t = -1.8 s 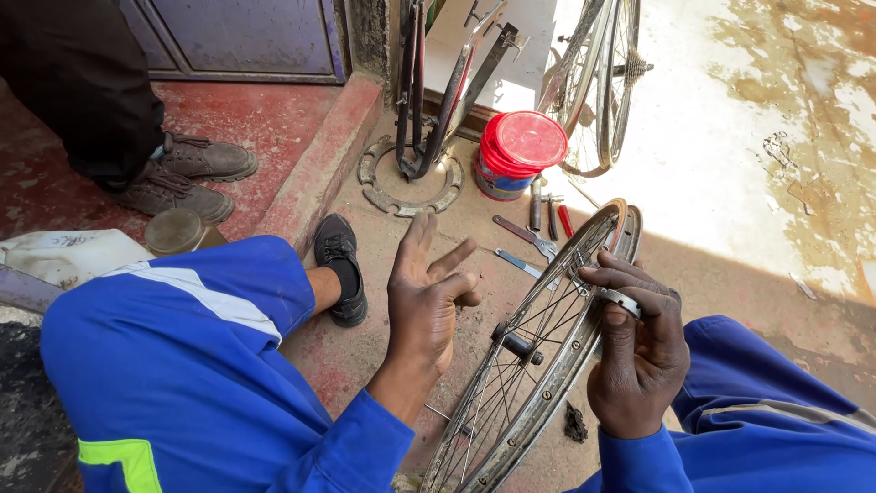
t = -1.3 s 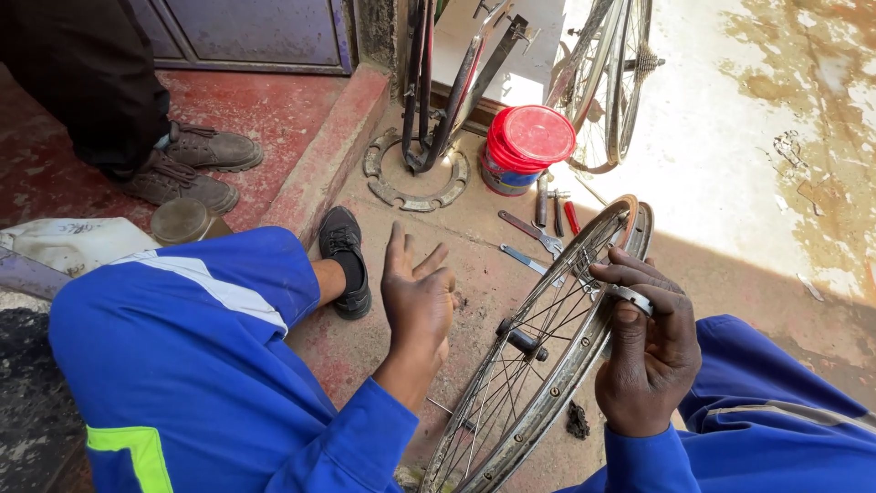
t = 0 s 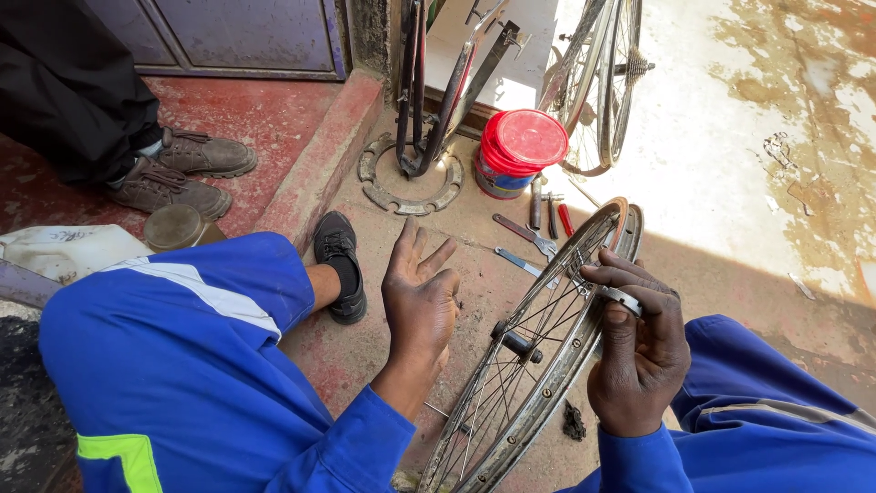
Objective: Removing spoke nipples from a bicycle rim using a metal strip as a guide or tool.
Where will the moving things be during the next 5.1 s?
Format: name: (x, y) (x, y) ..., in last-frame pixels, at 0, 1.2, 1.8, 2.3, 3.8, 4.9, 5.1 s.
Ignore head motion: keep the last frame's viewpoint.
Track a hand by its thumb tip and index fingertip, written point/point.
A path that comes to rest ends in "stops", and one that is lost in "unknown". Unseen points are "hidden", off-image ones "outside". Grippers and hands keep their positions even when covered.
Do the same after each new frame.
spoked bicycle wheel without tire: (534, 352) (535, 350) (531, 351) (533, 348) (517, 332) (525, 336) (525, 336)
left hand: (449, 290)/(408, 219) (460, 303)/(437, 233) (482, 268)/(442, 194) (546, 307)/(537, 238) (535, 342)/(561, 260) (548, 349)/(566, 275) (544, 348)/(569, 274)
right hand: (613, 306)/(610, 292) (614, 307)/(611, 290) (609, 306)/(605, 290) (611, 298)/(609, 283) (567, 304)/(564, 273) (583, 289)/(550, 285) (583, 280)/(551, 302)

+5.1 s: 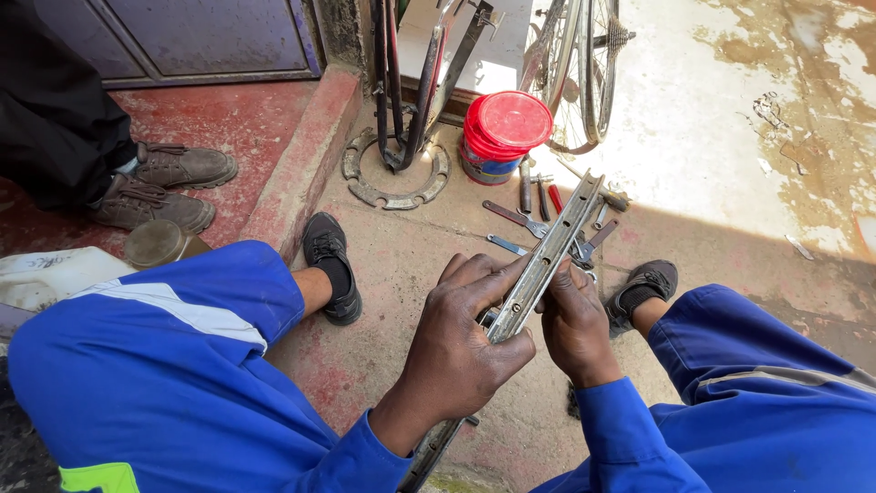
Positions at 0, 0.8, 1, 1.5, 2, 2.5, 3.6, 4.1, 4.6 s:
right hand: (561, 260)/(531, 286) (532, 289)/(552, 267) (537, 290)/(539, 264) (535, 275)/(520, 262) (547, 269)/(550, 260) (525, 283)/(556, 249) (552, 284)/(548, 263) (533, 281)/(523, 259) (552, 265)/(560, 264)

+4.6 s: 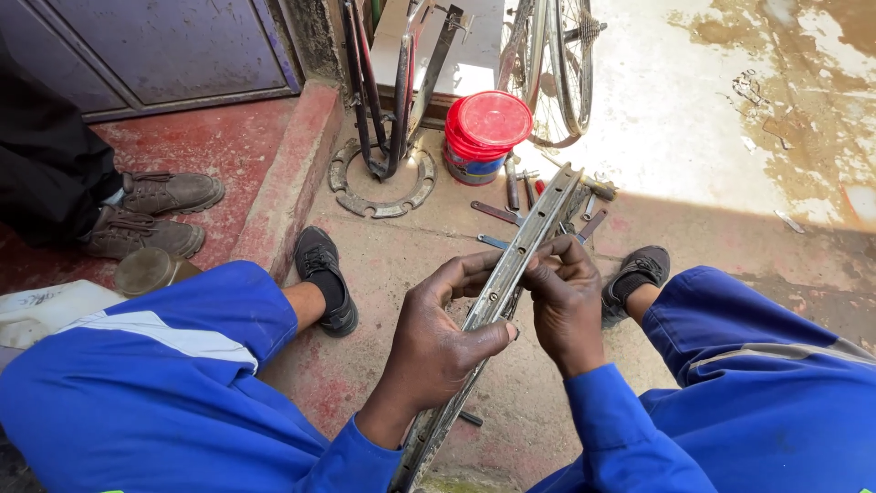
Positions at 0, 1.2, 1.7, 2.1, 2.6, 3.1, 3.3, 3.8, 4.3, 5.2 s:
spoked bicycle wheel without tire: (485, 318) (478, 322) (490, 322) (478, 313) (468, 316) (471, 315) (475, 314) (482, 316) (498, 305) (482, 331)
left hand: (505, 332)/(511, 264) (497, 327)/(495, 253) (501, 330)/(503, 256) (500, 326)/(502, 255) (484, 323)/(486, 250) (489, 322)/(489, 252) (490, 328)/(490, 252) (501, 328)/(483, 247) (562, 407)/(552, 275) (523, 269)/(512, 231)

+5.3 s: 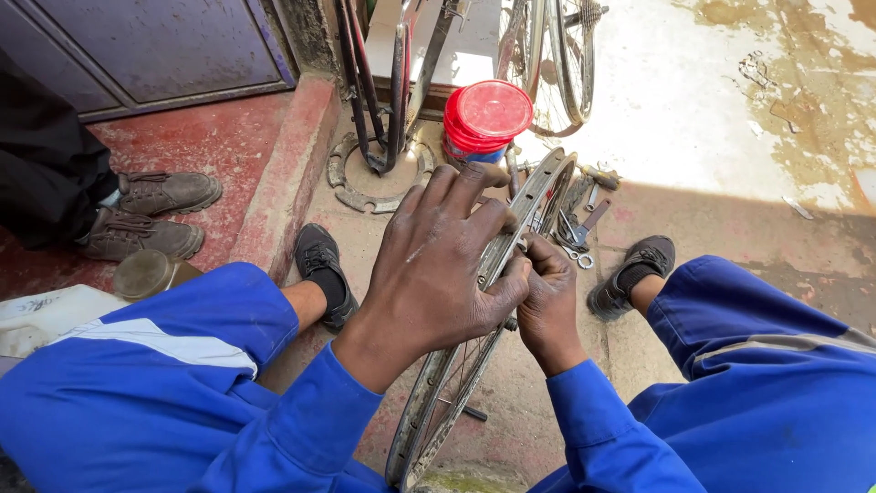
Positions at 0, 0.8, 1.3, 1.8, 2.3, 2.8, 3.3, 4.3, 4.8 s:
spoked bicycle wheel without tire: (478, 326) (475, 317) (462, 316) (459, 315) (451, 315) (453, 318) (454, 318) (459, 326) (463, 318)
left hand: (517, 262)/(499, 235) (503, 287)/(508, 230) (473, 279)/(468, 230) (466, 278)/(460, 233) (455, 287)/(455, 238) (459, 289)/(459, 242) (459, 290)/(461, 243) (458, 260)/(468, 253) (380, 289)/(372, 284)
right hand: (508, 251)/(501, 241) (523, 242)/(492, 272) (493, 263)/(499, 238) (472, 273)/(481, 225) (462, 266)/(461, 237) (467, 267)/(462, 246) (466, 266)/(476, 239) (481, 253)/(476, 254) (485, 275)/(489, 270)

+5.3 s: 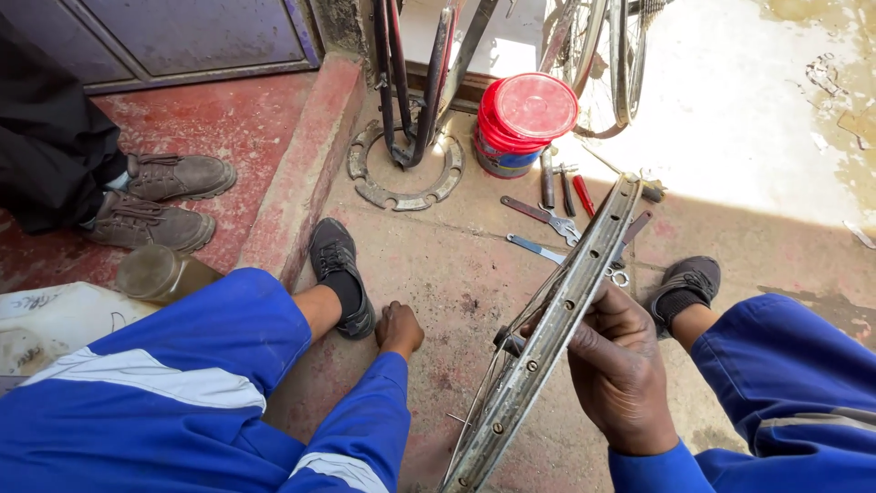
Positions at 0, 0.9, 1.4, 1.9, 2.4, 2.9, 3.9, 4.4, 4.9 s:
spoked bicycle wheel without tire: (542, 340) (508, 427) (533, 397) (520, 385) (515, 380) (516, 381) (525, 390) (527, 393) (538, 394)
ring-shaped metal spoke wrench: hidden (723, 296) (610, 349) (600, 314) (595, 322) (595, 321) (571, 340) (599, 320) (547, 313)
left hand: (406, 328)/(403, 316) (706, 305)/(719, 276) (590, 371)/(592, 324) (538, 326)/(516, 320) (513, 323)/(516, 314) (524, 317)/(511, 314) (558, 347)/(539, 332) (565, 342)/(560, 325) (532, 307)/(537, 262)
right hand: (563, 327)/(558, 292) (584, 334)/(579, 306) (598, 357)/(621, 332) (594, 355)/(607, 278) (583, 361)/(611, 287) (584, 361)/(610, 284) (592, 368)/(612, 289) (606, 357)/(589, 335) (567, 308)/(538, 295)

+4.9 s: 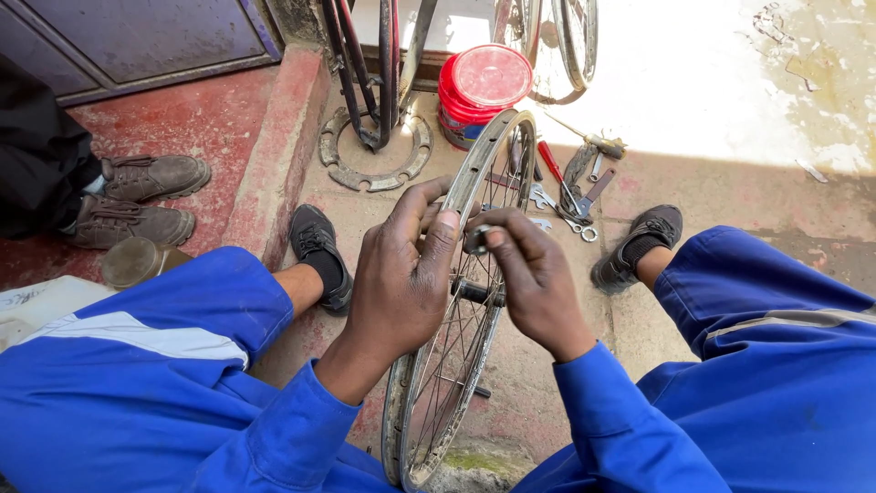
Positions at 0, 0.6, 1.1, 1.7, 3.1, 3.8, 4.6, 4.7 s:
left hand: (445, 217)/(454, 184) (453, 220)/(463, 182) (465, 223)/(473, 186) (453, 213)/(463, 184) (450, 212)/(459, 187) (440, 208)/(470, 193) (452, 211)/(464, 207) (447, 209)/(462, 208)
right hand: (495, 231)/(473, 226) (495, 214)/(470, 227) (479, 238)/(474, 224) (479, 240)/(480, 222) (478, 242)/(482, 213) (483, 232)/(476, 226) (511, 219)/(486, 231) (514, 228)/(477, 225)

